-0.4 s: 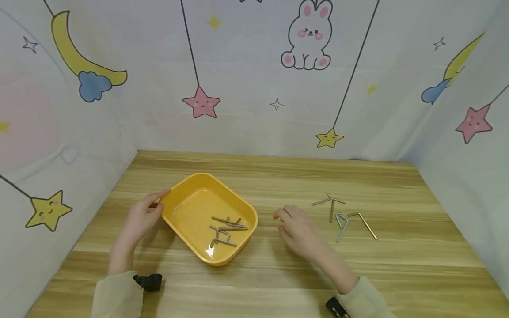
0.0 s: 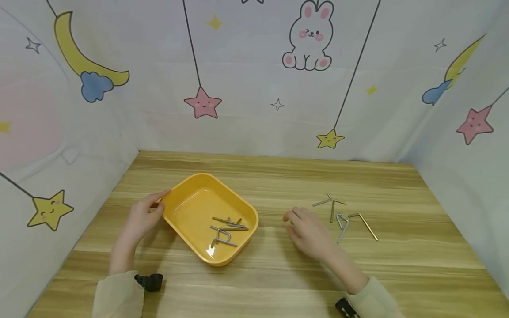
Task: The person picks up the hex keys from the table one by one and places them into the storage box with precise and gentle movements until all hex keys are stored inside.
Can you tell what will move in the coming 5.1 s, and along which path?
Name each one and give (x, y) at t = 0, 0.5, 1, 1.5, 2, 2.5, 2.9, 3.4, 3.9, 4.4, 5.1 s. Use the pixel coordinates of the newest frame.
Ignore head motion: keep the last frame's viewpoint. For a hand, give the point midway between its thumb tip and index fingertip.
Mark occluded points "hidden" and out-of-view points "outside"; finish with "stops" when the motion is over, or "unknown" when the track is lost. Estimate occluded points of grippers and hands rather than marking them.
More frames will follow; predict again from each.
right hand: (281, 224) (294, 226) (300, 227) (308, 227) (322, 229) (328, 229) (327, 229) (329, 232) (326, 232) (325, 231) (320, 229)

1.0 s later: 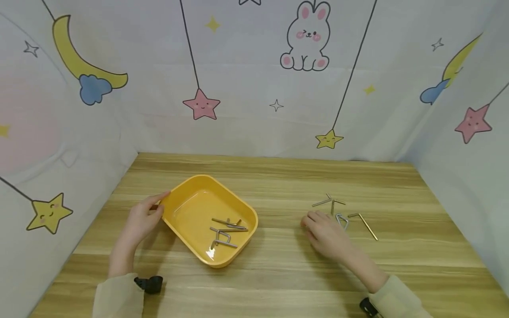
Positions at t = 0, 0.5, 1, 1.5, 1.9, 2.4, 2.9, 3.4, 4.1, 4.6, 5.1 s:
right hand: (300, 227) (308, 227) (322, 229) (328, 229) (327, 229) (329, 233) (326, 232) (325, 232) (320, 229) (312, 229) (304, 226)

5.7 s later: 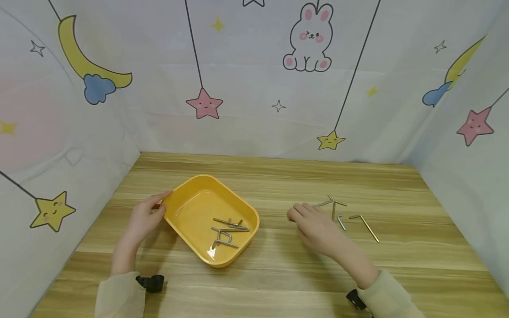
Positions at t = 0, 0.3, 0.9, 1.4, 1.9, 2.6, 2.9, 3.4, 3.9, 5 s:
right hand: (291, 220) (284, 219) (273, 218) (267, 215) (259, 213) (248, 213) (244, 213) (237, 215) (227, 217) (210, 232)

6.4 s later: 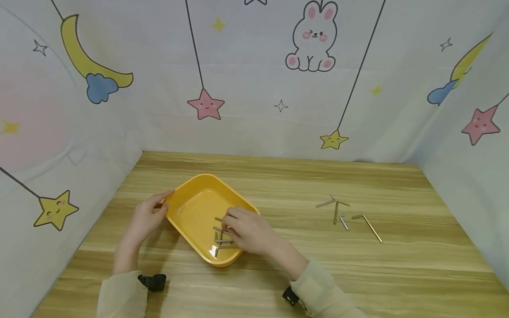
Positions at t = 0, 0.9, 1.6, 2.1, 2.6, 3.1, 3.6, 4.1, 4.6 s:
right hand: (223, 227) (237, 226) (254, 225) (271, 225) (285, 226) (295, 225) (308, 227) (317, 227) (328, 226)

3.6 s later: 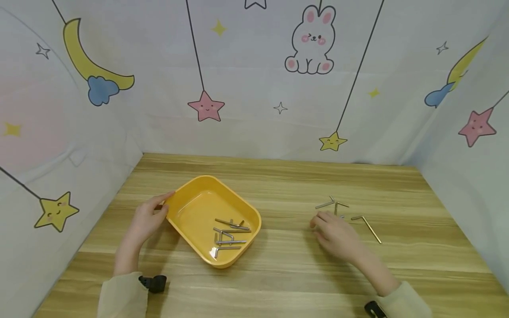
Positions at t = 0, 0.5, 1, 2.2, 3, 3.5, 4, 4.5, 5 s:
long gold hex key: (370, 227) (370, 227) (370, 227) (370, 227) (370, 227) (356, 219) stops
right hand: (308, 228) (316, 228) (327, 227) (347, 222) (353, 220) stops

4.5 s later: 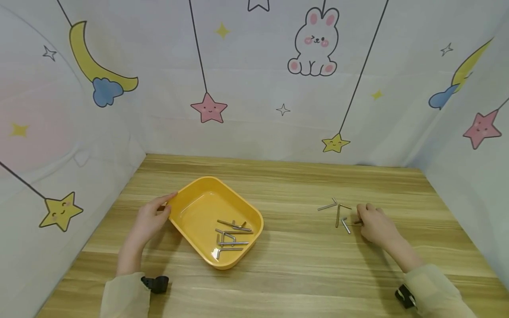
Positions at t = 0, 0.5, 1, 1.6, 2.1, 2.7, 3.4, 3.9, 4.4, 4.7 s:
long gold hex key: (359, 223) (360, 223) (361, 224) (363, 225) (362, 226) (358, 224) (352, 223) (344, 222) (337, 220) (330, 218)
right hand: (357, 220) (358, 220) (359, 221) (361, 223) (361, 223) (357, 222) (353, 220) (343, 218) (336, 216) (330, 215)

